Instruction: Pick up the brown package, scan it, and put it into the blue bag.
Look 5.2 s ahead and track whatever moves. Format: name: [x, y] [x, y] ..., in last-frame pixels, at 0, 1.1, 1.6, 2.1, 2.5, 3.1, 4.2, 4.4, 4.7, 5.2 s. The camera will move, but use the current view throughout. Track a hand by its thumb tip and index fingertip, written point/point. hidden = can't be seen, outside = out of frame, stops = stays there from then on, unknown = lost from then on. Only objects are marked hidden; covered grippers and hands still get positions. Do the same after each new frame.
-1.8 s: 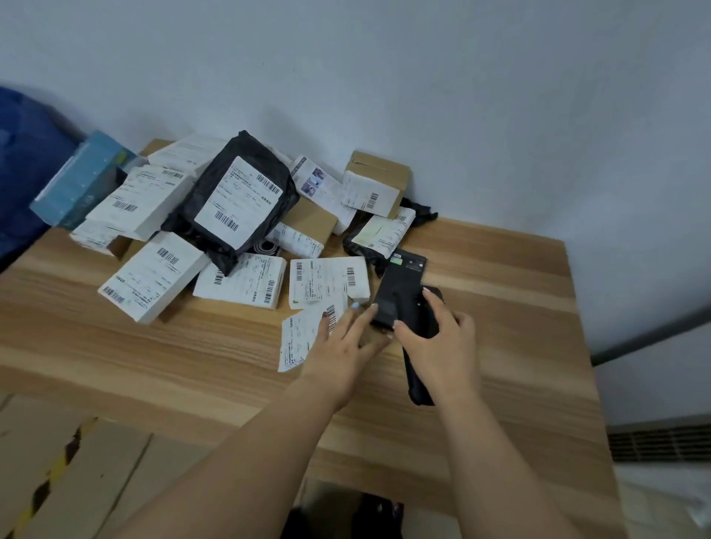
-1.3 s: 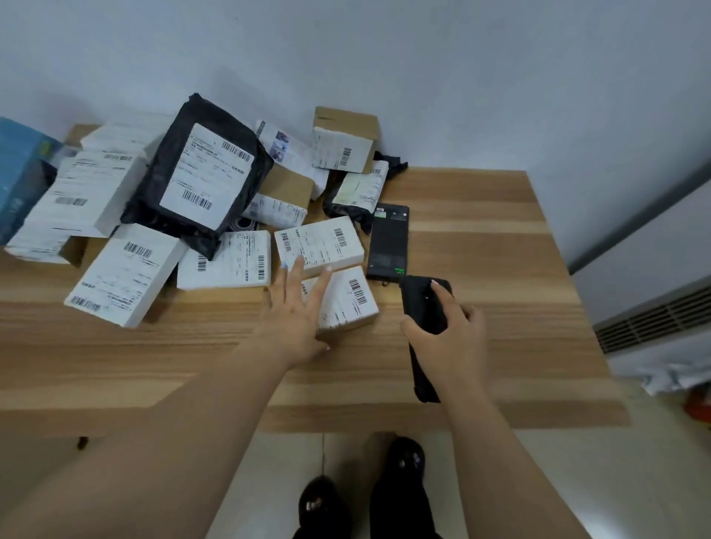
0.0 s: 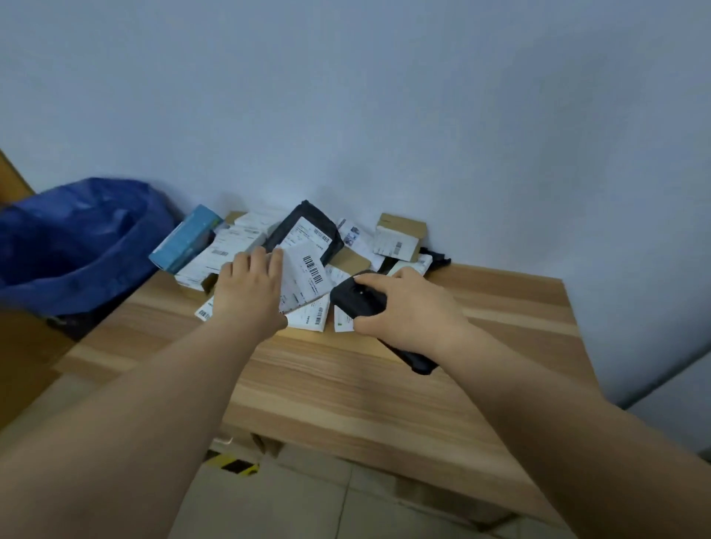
black handheld scanner: [381, 322] [276, 324] outside outside outside outside [95, 235] [118, 258] [128, 281] [129, 286]
small brown box with white label: [294, 278] [149, 308] outside outside outside outside [56, 224] [87, 246] [111, 274] [119, 283]
left hand: [290, 314]/[275, 243] [192, 341]/[116, 293] outside outside outside outside [65, 242]/[57, 223] [90, 263]/[86, 244] [109, 288]/[109, 270] [115, 293]/[115, 275]
right hand: [352, 314]/[353, 267] [232, 317]/[236, 245] outside outside outside outside [86, 230]/[113, 225] [110, 253]/[135, 250] [123, 273]/[148, 271] [125, 279]/[149, 277]

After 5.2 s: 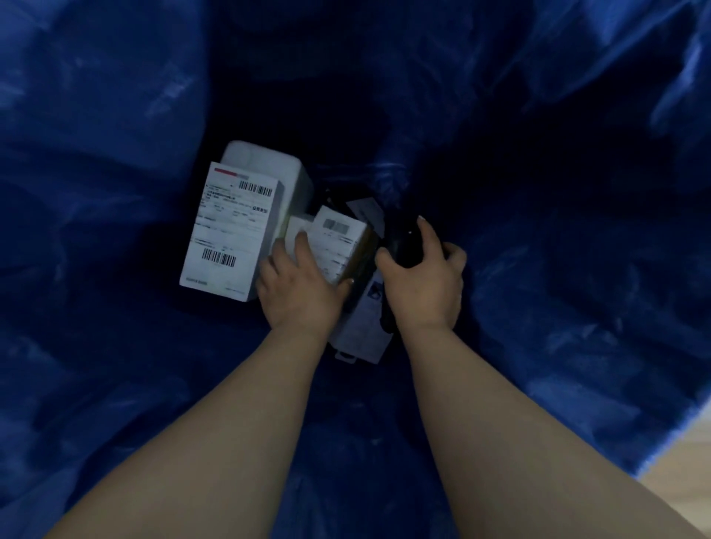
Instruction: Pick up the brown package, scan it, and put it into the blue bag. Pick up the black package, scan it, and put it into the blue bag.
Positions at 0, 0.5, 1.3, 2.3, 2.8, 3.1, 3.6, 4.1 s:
black handheld scanner: [404, 258] [420, 233] hidden hidden hidden hidden outside outside
small brown box with white label: [337, 248] [343, 283] hidden hidden hidden hidden hidden hidden
left hand: [350, 277]/[294, 227] [314, 241]/[253, 187] unknown
right hand: [382, 245]/[423, 212] [387, 213]/[454, 150] unknown

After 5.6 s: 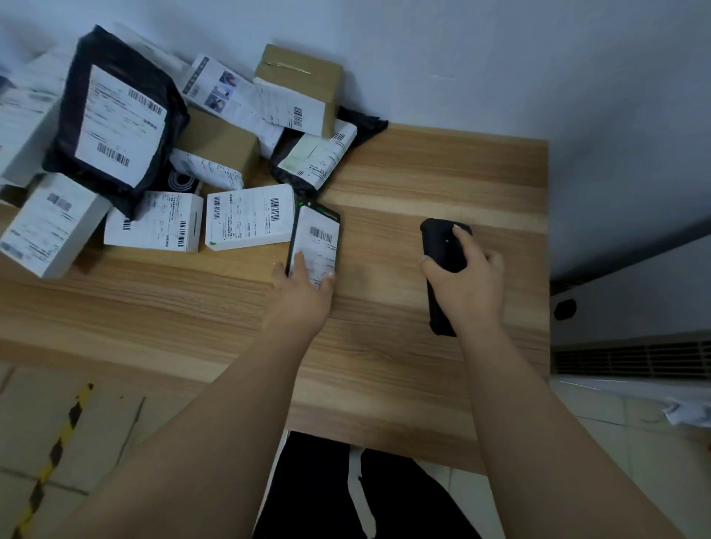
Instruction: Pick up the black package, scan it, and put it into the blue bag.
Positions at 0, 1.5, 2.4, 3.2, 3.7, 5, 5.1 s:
black handheld scanner: [447, 275] [332, 182] outside hidden hidden outside outside
flat black package with white label: [314, 244] [223, 114] outside hidden hidden outside outside
left hand: [328, 272]/[293, 250] [196, 183]/[136, 70] unknown
right hand: [426, 252]/[459, 222] [298, 180]/[298, 100] unknown

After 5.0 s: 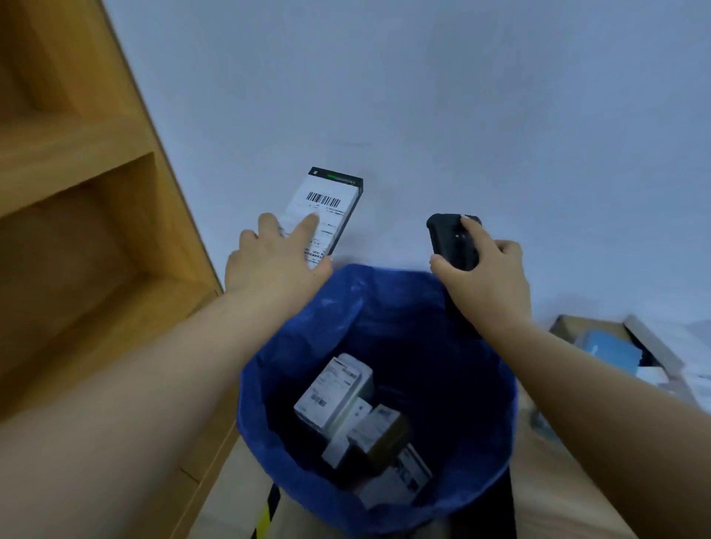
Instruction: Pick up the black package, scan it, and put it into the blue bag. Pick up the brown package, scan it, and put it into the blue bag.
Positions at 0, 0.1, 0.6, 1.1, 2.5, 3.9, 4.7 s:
black handheld scanner: [457, 256] [452, 287] [431, 407] [407, 429] [660, 502] hidden hidden
flat black package with white label: [320, 216] [334, 250] [367, 376] [370, 396] hidden hidden hidden
left hand: [329, 250]/[311, 205] [340, 281]/[327, 242] [369, 401]/[367, 368] [372, 416]/[371, 386] [608, 404]/[631, 363] unknown
right hand: [441, 253]/[467, 214] [437, 281]/[463, 252] [417, 397]/[447, 387] [397, 417]/[428, 414] [649, 454]/outside unknown

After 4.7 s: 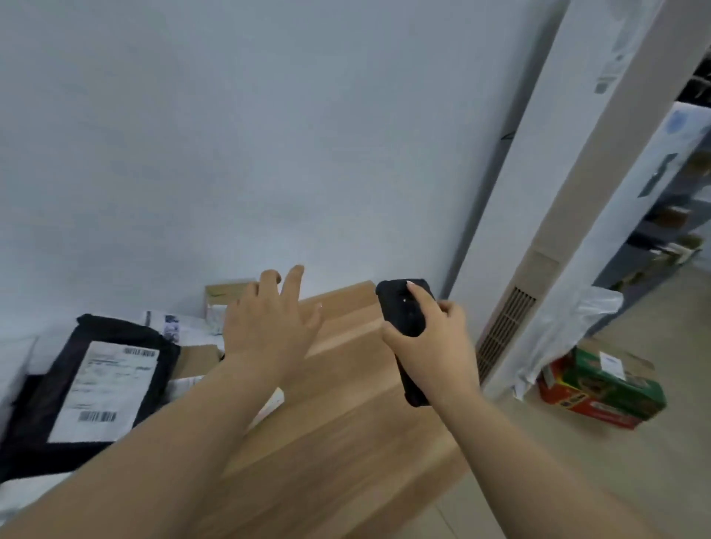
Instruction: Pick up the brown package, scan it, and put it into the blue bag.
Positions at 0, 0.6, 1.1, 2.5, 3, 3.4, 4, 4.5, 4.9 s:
black handheld scanner: [409, 339] [311, 282] [294, 298] [387, 358] [396, 389] [388, 397] [364, 393] [358, 357] [360, 334]
taped brown box with white label: [226, 303] [226, 303] [226, 303] [306, 388] [319, 429] [317, 419] [294, 409] [274, 381] [224, 330]
left hand: [316, 301]/[297, 263] [244, 288]/[219, 281] [233, 317]/[222, 288] [296, 412]/[281, 372] [326, 447]/[296, 417] [339, 449]/[293, 388] [312, 439]/[259, 397] [286, 418]/[238, 365] [240, 376]/[197, 286]
right hand: [390, 319]/[411, 278] [294, 272]/[304, 246] [280, 291]/[284, 270] [370, 352]/[368, 318] [381, 386]/[377, 351] [371, 392]/[369, 358] [347, 389]/[350, 356] [341, 355]/[338, 318] [346, 341]/[315, 286]

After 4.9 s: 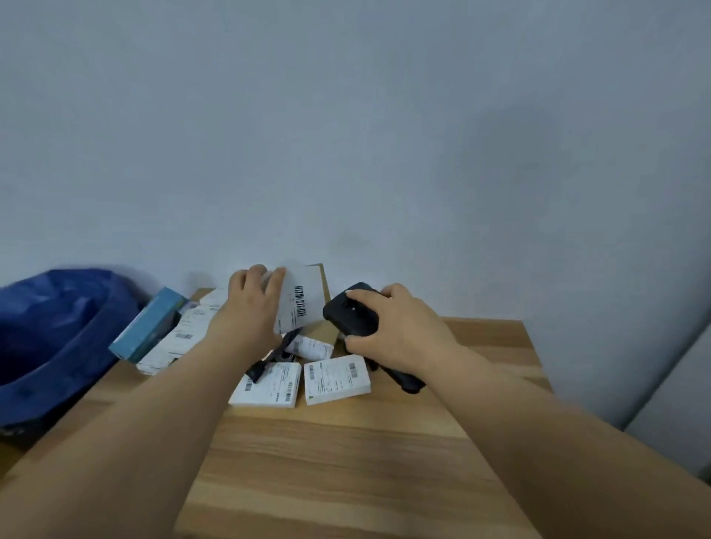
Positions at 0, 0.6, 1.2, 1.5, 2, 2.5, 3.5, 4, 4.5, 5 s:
black handheld scanner: [370, 336] [380, 348] [295, 336] [126, 417] outside outside outside [18, 301] [92, 323] [104, 347]
taped brown box with white label: [291, 298] [263, 306] [126, 323] outside outside outside outside outside [72, 300] [95, 327]
left hand: [286, 331]/[277, 261] [252, 339]/[245, 256] [152, 336]/[88, 309] outside outside outside outside outside [73, 317]/[72, 298] [92, 344]/[95, 323]
right hand: [346, 333]/[347, 283] [350, 355]/[332, 316] [254, 318]/[267, 253] [67, 408]/[114, 330] outside outside outside [8, 295]/[39, 282] [87, 316]/[113, 309] [104, 340]/[127, 334]

